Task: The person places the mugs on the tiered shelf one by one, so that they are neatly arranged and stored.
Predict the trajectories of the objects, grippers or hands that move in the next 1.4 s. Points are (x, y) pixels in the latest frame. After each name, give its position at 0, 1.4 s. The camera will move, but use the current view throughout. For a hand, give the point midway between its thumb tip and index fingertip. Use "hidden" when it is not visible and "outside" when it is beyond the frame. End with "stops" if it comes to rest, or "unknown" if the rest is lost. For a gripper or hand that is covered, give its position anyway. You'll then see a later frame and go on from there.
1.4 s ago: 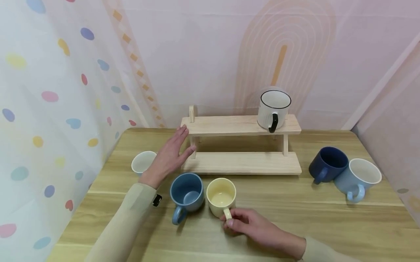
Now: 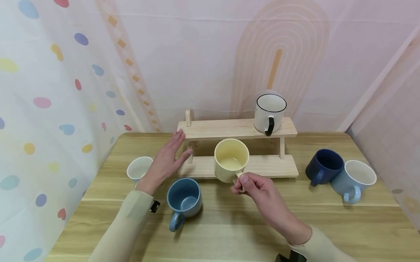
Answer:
pale yellow mug: (231, 161) (240, 112)
right hand: (227, 181) (227, 123)

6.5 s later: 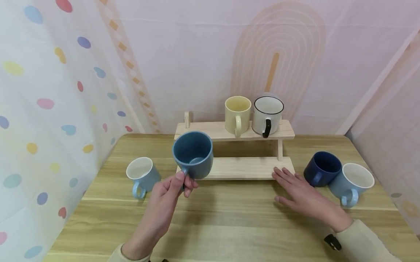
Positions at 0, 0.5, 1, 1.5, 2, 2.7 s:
teal blue mug: (194, 155) (199, 128) (203, 116) (207, 112) (207, 115) (209, 115)
left hand: (178, 180) (189, 148) (196, 130) (201, 124) stops

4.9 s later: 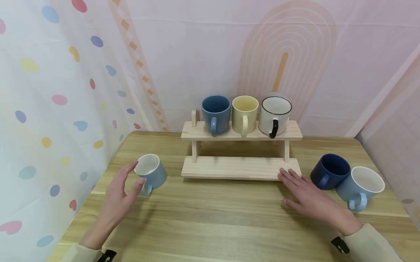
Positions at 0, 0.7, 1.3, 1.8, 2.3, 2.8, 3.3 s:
light blue mug with white interior: (151, 172) (151, 172) (151, 172) (150, 172) (150, 171) (151, 169) (162, 164)
left hand: (133, 170) (122, 178) (132, 183) (142, 181) (139, 184) (141, 184) (149, 183)

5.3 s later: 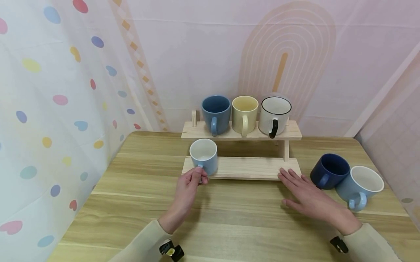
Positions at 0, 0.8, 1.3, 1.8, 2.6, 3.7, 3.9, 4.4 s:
left hand: (195, 172) (198, 169) (199, 168) (196, 167) (178, 164) (183, 168) stops

